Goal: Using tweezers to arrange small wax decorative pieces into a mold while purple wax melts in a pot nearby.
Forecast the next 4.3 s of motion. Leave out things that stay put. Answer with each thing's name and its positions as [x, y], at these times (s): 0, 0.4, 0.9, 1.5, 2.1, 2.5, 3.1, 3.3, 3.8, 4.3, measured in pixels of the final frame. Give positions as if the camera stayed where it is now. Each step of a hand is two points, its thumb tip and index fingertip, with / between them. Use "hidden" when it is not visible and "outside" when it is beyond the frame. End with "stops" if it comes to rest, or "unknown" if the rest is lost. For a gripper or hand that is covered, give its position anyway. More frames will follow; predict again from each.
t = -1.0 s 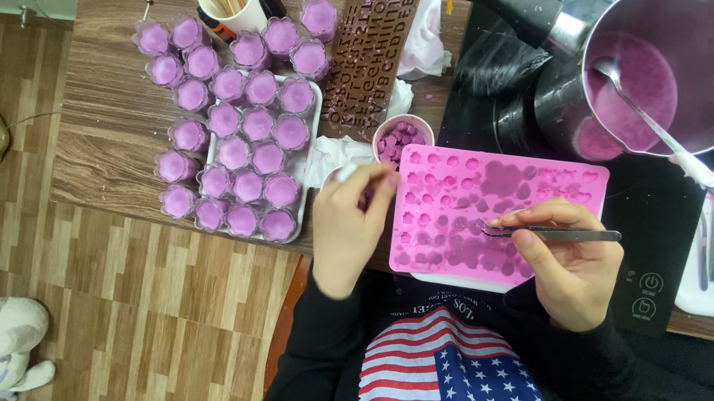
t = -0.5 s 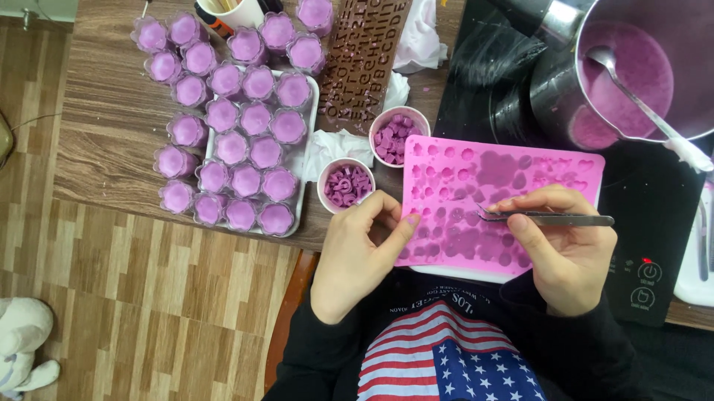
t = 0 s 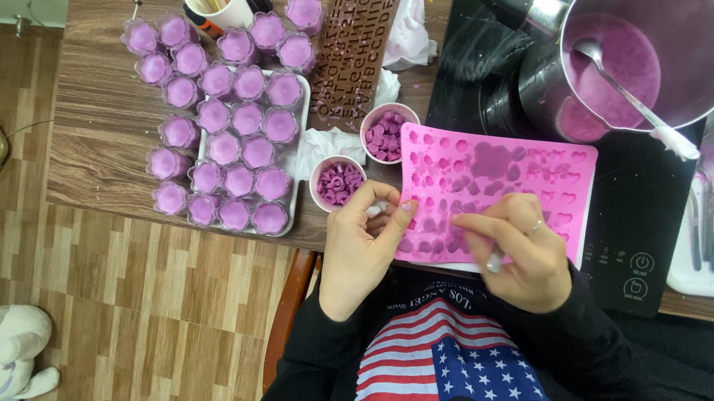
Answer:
metal tweezers: [498, 252] [472, 249] [472, 251] [522, 256] [531, 257] [586, 232] [556, 219] [555, 218] stops
small purple wax piece: hidden hidden hidden hidden [471, 225] [471, 217] [480, 210] [483, 208] stops
left hand: [412, 205]/[403, 205] [417, 206]/[408, 198] [415, 208]/[390, 176] [430, 209]/[410, 184] [471, 236]/[473, 211] [470, 231]/[463, 201] [476, 226]/[466, 200] [478, 224]/[470, 199] [484, 225]/[470, 203] [485, 228]/[472, 204]
right hand: [468, 231]/[463, 216] [439, 243]/[443, 216] [438, 243]/[440, 216] [467, 234]/[481, 214] [474, 229]/[488, 218] [615, 229]/[560, 215] [549, 217]/[546, 210] [548, 215]/[546, 207] stops

